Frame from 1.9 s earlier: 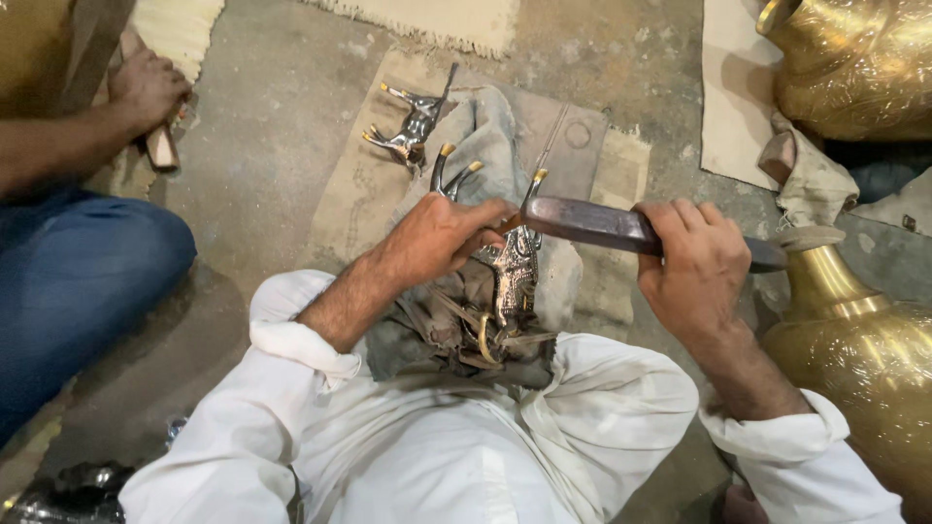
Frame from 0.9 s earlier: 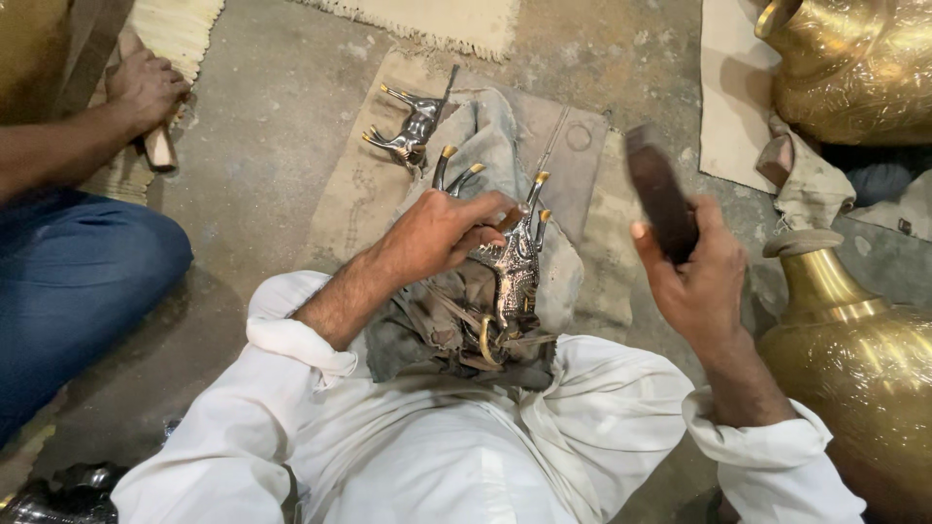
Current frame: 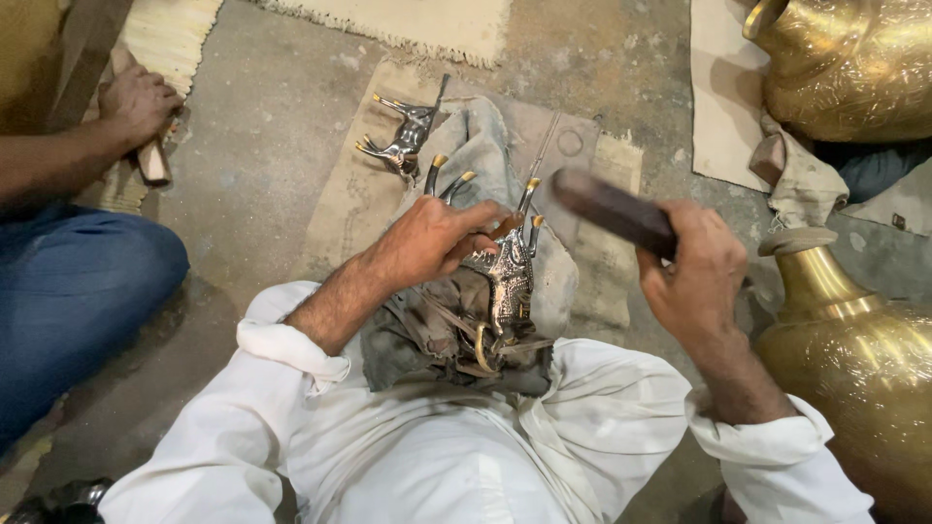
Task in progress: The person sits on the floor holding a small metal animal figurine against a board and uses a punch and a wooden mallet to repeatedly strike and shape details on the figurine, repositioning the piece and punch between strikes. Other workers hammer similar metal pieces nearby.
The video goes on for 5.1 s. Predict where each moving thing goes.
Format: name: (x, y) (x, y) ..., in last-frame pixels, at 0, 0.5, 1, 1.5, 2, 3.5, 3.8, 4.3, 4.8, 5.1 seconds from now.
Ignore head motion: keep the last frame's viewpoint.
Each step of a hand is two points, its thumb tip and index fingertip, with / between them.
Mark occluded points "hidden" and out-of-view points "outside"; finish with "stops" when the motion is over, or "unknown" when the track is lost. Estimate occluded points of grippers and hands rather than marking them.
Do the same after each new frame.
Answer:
dark wooden mallet bar: (644, 226) (649, 233) (670, 234) (686, 245) (665, 263) (597, 154) (553, 162) (554, 149) (555, 149) (563, 118)
small brown metal punch: (502, 229) (506, 231) (509, 233) (512, 237) (518, 242) (471, 195) (470, 193) (473, 191) (477, 193) (482, 196)
left hand: (485, 245)/(509, 216) (480, 245)/(509, 220) (491, 249)/(516, 225) (489, 252)/(528, 226) (498, 258)/(529, 232) (481, 221)/(463, 184) (479, 217)/(462, 189) (480, 216)/(469, 176) (481, 220)/(475, 179) (483, 219)/(478, 180)
right hand: (643, 238)/(659, 209) (640, 247)/(653, 220) (635, 251)/(655, 224) (634, 265)/(654, 241) (634, 268)/(657, 251) (590, 198)/(607, 149) (559, 181)/(550, 139) (563, 169)/(564, 134) (567, 171)/(569, 140) (566, 175)/(571, 142)

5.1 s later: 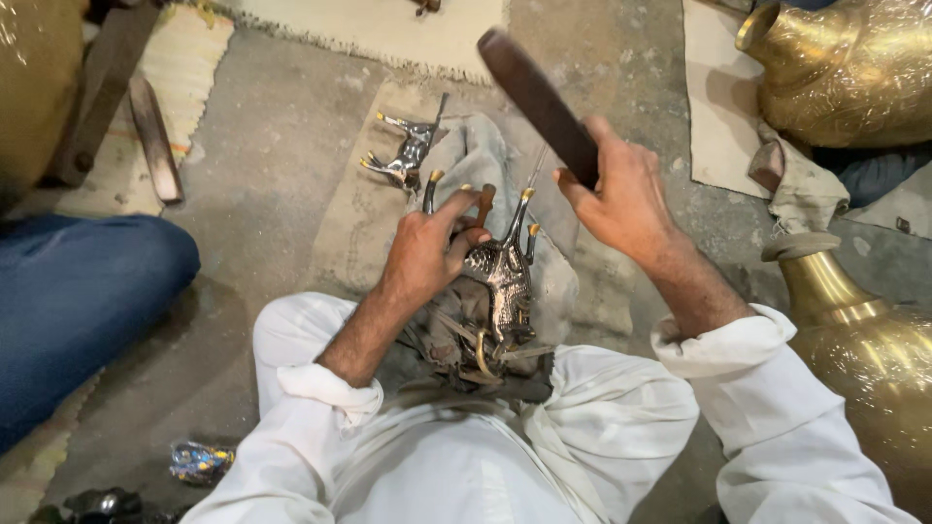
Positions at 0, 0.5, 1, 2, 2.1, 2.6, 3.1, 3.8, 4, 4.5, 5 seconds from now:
dark wooden mallet bar: (561, 131) (564, 199) (618, 215) (617, 264) (632, 253) (632, 257) (594, 289) (615, 186) (616, 188) (624, 192) (633, 192)
small brown metal punch: (484, 208) (458, 196) (522, 231) (530, 234) (528, 233) (528, 235) (494, 204) (502, 203) (501, 205) (503, 208) (504, 213)
left hand: (485, 230)/(480, 193) (470, 218)/(457, 183) (510, 255)/(521, 221) (511, 259)/(521, 232) (512, 258)/(528, 227) (511, 257)/(527, 229) (492, 235)/(497, 193) (494, 233)/(500, 197) (493, 236)/(504, 196) (490, 241)/(502, 202) (492, 243)/(509, 201)
right hand: (566, 186)/(569, 154) (583, 234)/(585, 205) (589, 248)/(604, 236) (611, 271)/(632, 258) (610, 275)/(633, 262) (613, 286)/(633, 263) (576, 316)/(578, 295) (616, 221)/(617, 191) (617, 216)/(629, 193) (621, 218)/(632, 197) (618, 227)/(635, 208)

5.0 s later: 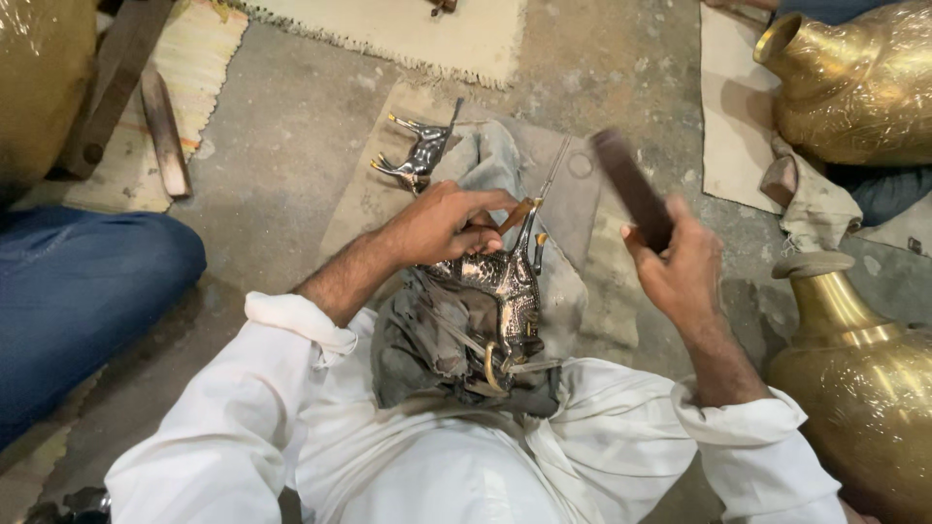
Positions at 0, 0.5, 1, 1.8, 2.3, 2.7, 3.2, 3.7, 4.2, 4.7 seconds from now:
dark wooden mallet bar: (644, 202) (635, 213) (624, 228) (654, 229) (637, 242) (632, 239) (631, 248) (632, 250) (636, 245) (579, 335)
small brown metal punch: (513, 218) (513, 220) (507, 220) (504, 241) (506, 237) (506, 238) (506, 240) (506, 238) (504, 240) (409, 187)
left hand: (499, 249)/(519, 207) (492, 243)/(515, 210) (495, 243)/(513, 209) (491, 262)/(503, 236) (494, 257)/(505, 234) (492, 255)/(509, 231) (494, 256)/(506, 235) (494, 259)/(505, 234) (493, 259)/(515, 227) (430, 201)/(421, 180)
right hand: (627, 237)/(645, 218) (623, 240)/(643, 222) (619, 235)/(628, 217) (636, 238)/(657, 225) (638, 245)/(641, 224) (630, 247)/(648, 228) (630, 249)/(640, 226) (626, 259)/(636, 233) (630, 257)/(634, 233) (551, 341)/(553, 338)

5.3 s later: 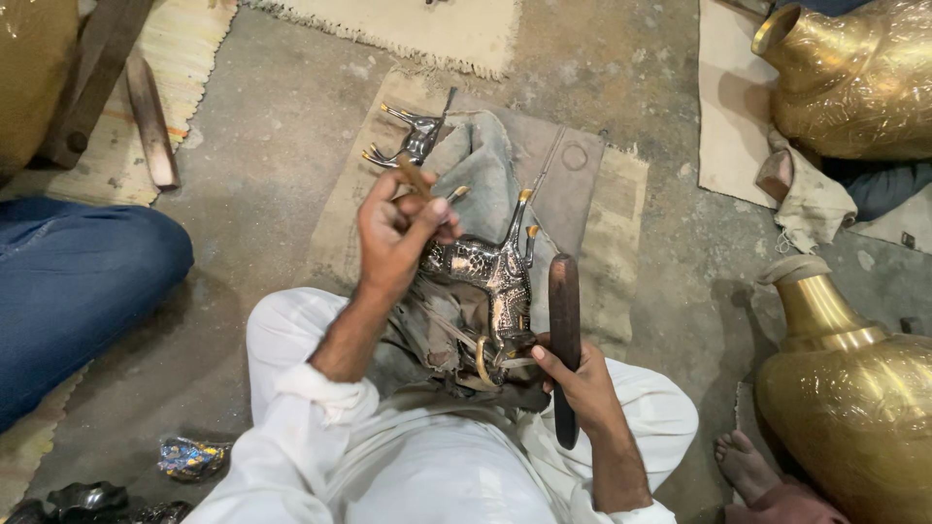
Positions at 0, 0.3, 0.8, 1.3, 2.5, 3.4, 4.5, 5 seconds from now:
dark wooden mallet bar: (565, 349) (583, 352) (590, 339) (552, 354) (547, 347) (585, 363) (615, 318) (659, 290)
small brown metal punch: (418, 183) (385, 295) (402, 187) hidden hidden (398, 298) (509, 276) (513, 277)
large engraved metal cow figurine: (494, 268) (494, 268) (494, 268) (494, 268) (492, 269) (502, 302) (519, 307) (519, 307)
grey ragged cloth: (462, 298) (462, 298) (462, 298) (468, 296) (461, 296) (466, 325) stops
left hand: (437, 201)/(431, 181) (385, 296)/(387, 289) (418, 194)/(410, 186) (511, 161)/(510, 118) (456, 347)/(414, 298) (401, 330)/(396, 291) (496, 292)/(511, 266) (502, 288)/(516, 267)
right hand: (537, 351)/(533, 347) (553, 346)/(552, 340) (560, 332)/(561, 321) (524, 352)/(523, 349) (511, 365)/(521, 351) (554, 369)/(553, 348) (598, 343)/(594, 313) (652, 305)/(655, 256)

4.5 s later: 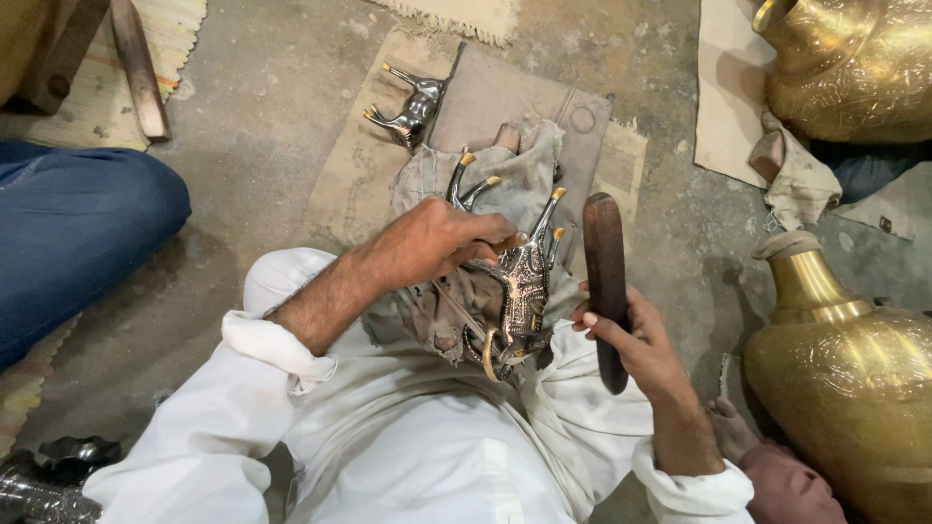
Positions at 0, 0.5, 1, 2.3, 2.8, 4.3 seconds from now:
dark wooden mallet bar: (607, 291) (654, 260) (649, 268) (651, 265) (667, 260) (625, 246)
small brown metal punch: (508, 245) (512, 246) (510, 245) (509, 245) (512, 243) (516, 217)
left hand: (494, 260)/(511, 233) (500, 257)/(515, 236) (498, 258)/(513, 239) (489, 251)/(515, 236) (479, 247)/(515, 231) (505, 241)/(514, 215)
right hand: (590, 316)/(587, 287) (647, 275)/(652, 226) (650, 280)/(649, 234) (657, 282)/(663, 241) (653, 273)/(663, 238) (613, 270)/(636, 240)

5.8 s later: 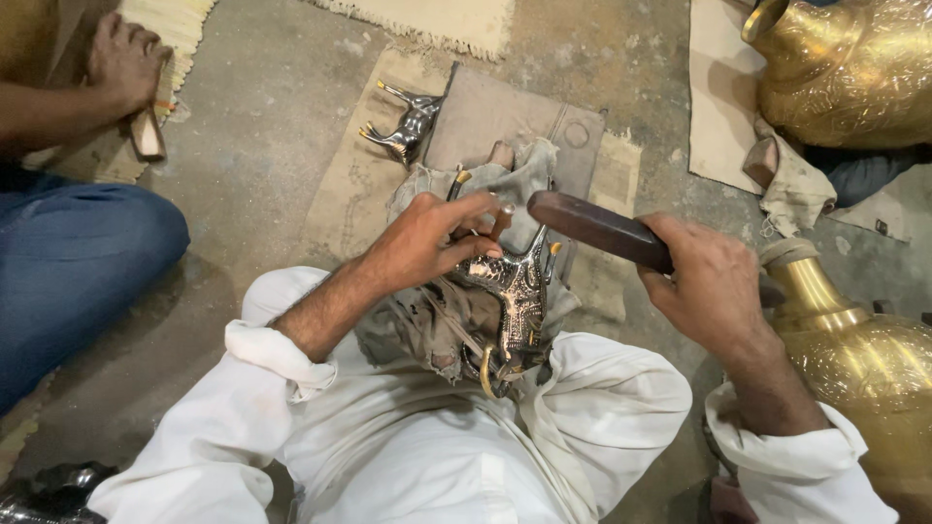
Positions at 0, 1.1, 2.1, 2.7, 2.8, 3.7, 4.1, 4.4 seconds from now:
dark wooden mallet bar: (641, 246) (652, 231) (653, 235) (659, 218) (653, 228) (632, 249) (652, 248) (658, 242)
small brown metal punch: (498, 227) (509, 235) (501, 242) (506, 241) (505, 241) (498, 255) stops
left hand: (496, 255)/(502, 215) (499, 254)/(506, 229) (497, 261)/(501, 232) (501, 261)/(504, 231) (503, 261)/(508, 230) (486, 269)/(503, 242) (478, 263)/(495, 245) (486, 267)/(506, 242)
right hand: (643, 263)/(642, 224) (650, 236)/(655, 207) (641, 235)/(650, 204) (647, 230)/(662, 200) (652, 234)/(660, 207) (629, 261)/(633, 232) (645, 254)/(639, 218) (653, 246)/(654, 215)

